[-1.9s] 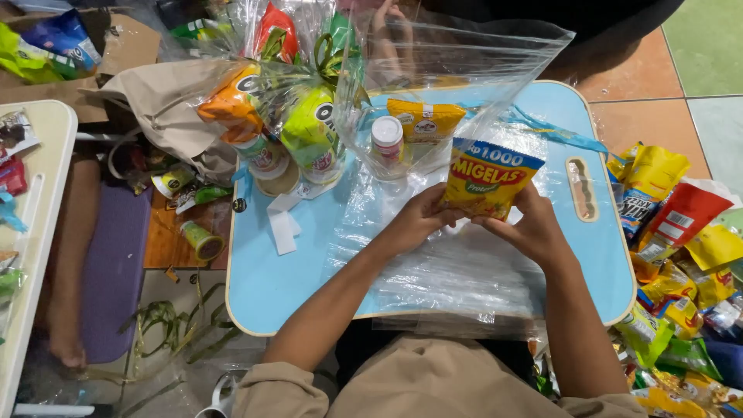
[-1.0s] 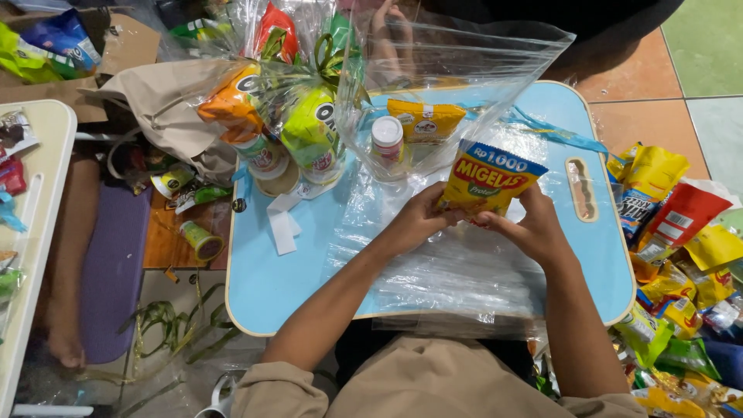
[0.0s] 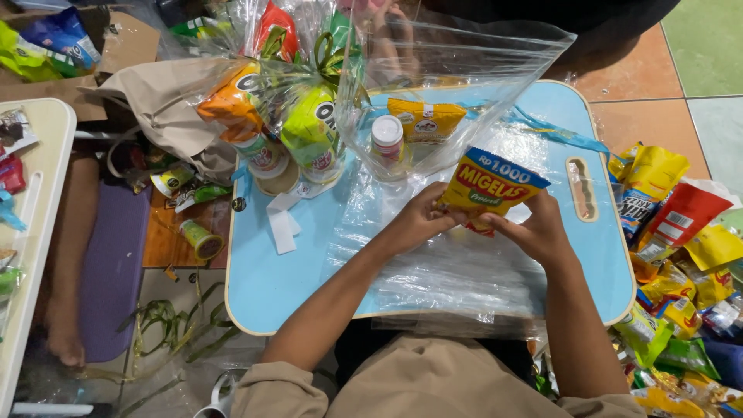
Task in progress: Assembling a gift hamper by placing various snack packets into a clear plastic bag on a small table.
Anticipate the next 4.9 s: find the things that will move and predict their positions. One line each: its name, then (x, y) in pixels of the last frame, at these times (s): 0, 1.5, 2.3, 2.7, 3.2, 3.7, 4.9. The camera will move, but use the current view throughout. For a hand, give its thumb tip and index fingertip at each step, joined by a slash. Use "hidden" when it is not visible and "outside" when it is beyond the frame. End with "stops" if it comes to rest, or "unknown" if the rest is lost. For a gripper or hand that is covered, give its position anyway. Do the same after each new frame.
yellow Migelas noodle packet: (488, 188) (483, 197) (482, 200) (484, 202) (484, 201) (482, 201) (469, 189)
left hand: (465, 220)/(468, 195) (465, 226)/(468, 197) (467, 228)/(470, 200) (467, 230)/(470, 200) (469, 231)/(471, 200) (467, 229)/(469, 201) (457, 220)/(458, 184)
right hand: (485, 222)/(504, 179) (535, 181)/(508, 187) (506, 191)/(501, 184) (507, 192)/(503, 186) (514, 189)/(506, 188) (509, 195)/(505, 179) (477, 227)/(475, 193)

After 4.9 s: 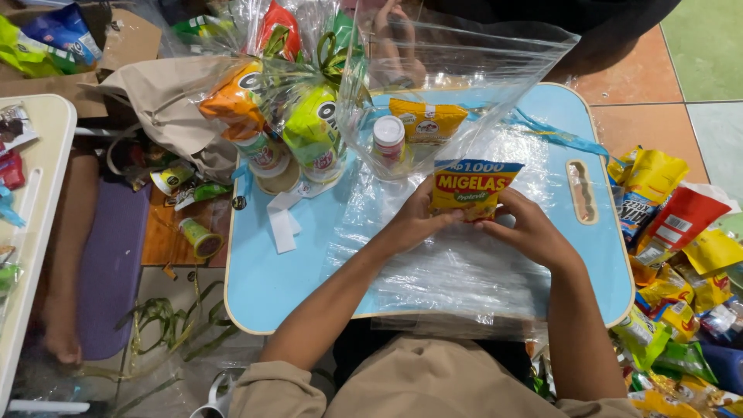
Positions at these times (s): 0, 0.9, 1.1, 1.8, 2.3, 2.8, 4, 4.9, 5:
yellow Migelas noodle packet: (470, 189) (473, 187) (470, 185) (481, 196) (482, 195) (487, 199) (490, 203) (497, 202) (497, 202)
left hand: (458, 220)/(460, 183) (464, 219)/(461, 192) (465, 218)/(463, 190) (463, 223)/(464, 193) (462, 222)/(464, 193) (468, 227)/(470, 201) (466, 230)/(469, 207) stops
right hand: (478, 227)/(476, 192) (480, 232)/(479, 198) (479, 229)/(481, 186) (510, 195)/(516, 180) (515, 192)/(505, 182) (525, 190)/(507, 189) (508, 195)/(494, 197) (519, 191)/(499, 195) (518, 192)/(501, 198)

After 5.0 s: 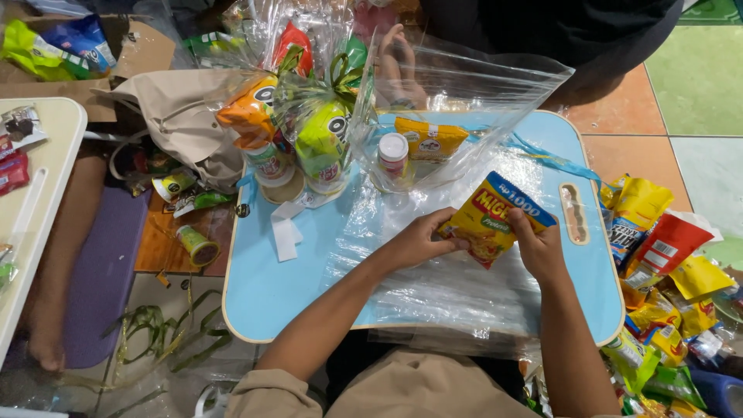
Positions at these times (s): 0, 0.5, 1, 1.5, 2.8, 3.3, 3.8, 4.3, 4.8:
yellow Migelas noodle packet: (496, 218) (498, 217) (500, 216) (506, 212) (504, 211) (503, 212) (497, 210) (487, 227) (538, 219)
left hand: (467, 248)/(469, 227) (471, 256)/(472, 225) (470, 254)/(472, 223) (467, 245)/(467, 227) (461, 244)/(456, 236) (461, 245)/(459, 229) (456, 242)/(458, 231) (470, 244)/(472, 222) (475, 256)/(480, 228)
right hand: (515, 209)/(499, 215) (519, 204)/(502, 215) (523, 203)/(504, 212) (535, 203)/(520, 191) (535, 204)/(520, 191) (533, 203)/(516, 192) (524, 205)/(507, 195) (499, 219)/(487, 204) (591, 200)/(569, 202)

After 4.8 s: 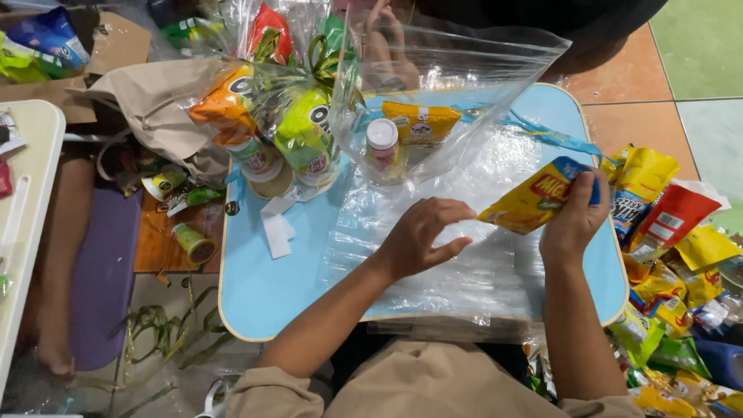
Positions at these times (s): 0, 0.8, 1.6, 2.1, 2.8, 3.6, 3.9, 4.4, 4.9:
yellow Migelas noodle packet: (537, 197) (493, 208) (493, 231) (350, 48) (475, 90) (497, 91) (491, 89) (486, 95) (484, 91)
left hand: (471, 241)/(476, 212) (457, 234)/(458, 199) (450, 243)/(457, 219) (340, 118)/(297, 92) (433, 57)/(441, 43) (443, 87)/(454, 52) (442, 93)/(448, 53) (436, 95)/(445, 58) (435, 95)/(432, 80)
right hand: (593, 175)/(570, 178) (520, 188)/(508, 186) (583, 207)/(582, 138) (578, 189)/(571, 140) (575, 191)/(550, 173) (500, 199)/(501, 202) (533, 206)/(535, 210) (512, 234)/(516, 206) (531, 229)/(540, 198)

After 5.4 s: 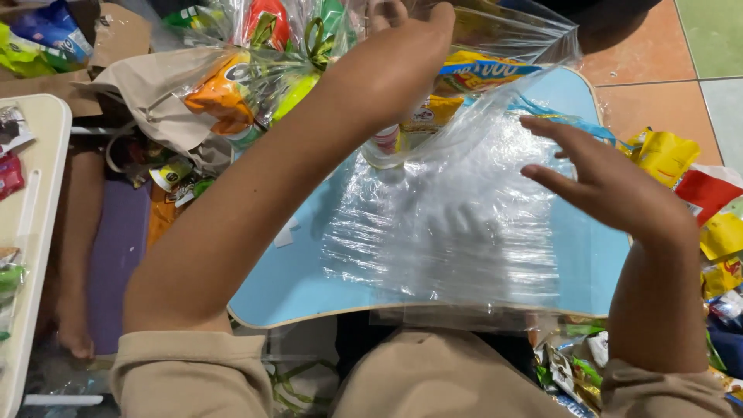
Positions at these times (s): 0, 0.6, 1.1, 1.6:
yellow Migelas noodle packet: (478, 73) (496, 68) (466, 86) (473, 94)
clear plastic gift bag: (476, 70) (478, 60) (463, 65) (454, 68)
left hand: (414, 70)/(430, 26) (452, 102)/(459, 69) (438, 116)/(437, 97) (455, 111)/(441, 85)
right hand: (527, 175)/(528, 123) (513, 70)/(508, 58) (507, 63)/(495, 50) (502, 72)/(494, 49)

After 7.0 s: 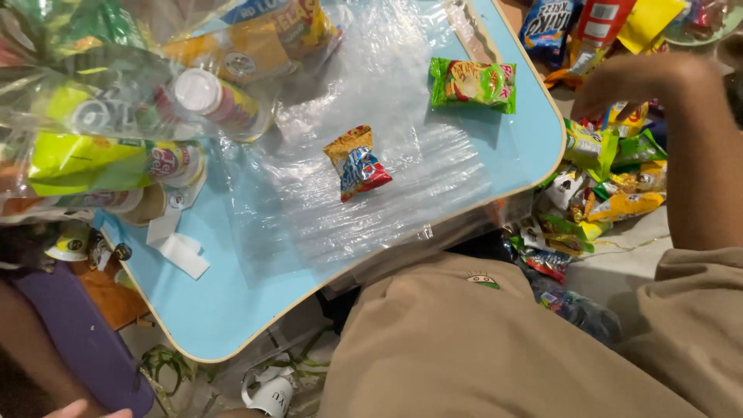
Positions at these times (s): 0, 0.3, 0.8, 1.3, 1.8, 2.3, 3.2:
small green snack packet: (472, 85) (472, 85) (472, 85) (472, 85) (472, 85) (449, 74) (377, 88)
small dark brown and white snack packet: hidden hidden hidden outside (420, 135) stops
left hand: outside/(63, 396) (154, 411)/(168, 397) outside/(132, 414) outside/(171, 395) (242, 403)/(246, 338) (320, 261)/(320, 214) (323, 153)/(323, 140)
right hand: (582, 109)/(577, 121) (546, 141)/(541, 140) (558, 144)/(556, 136) (601, 32)/(608, 19) (605, 28)/(611, 2) (465, 119)/(444, 48) (367, 61)/(366, 43)

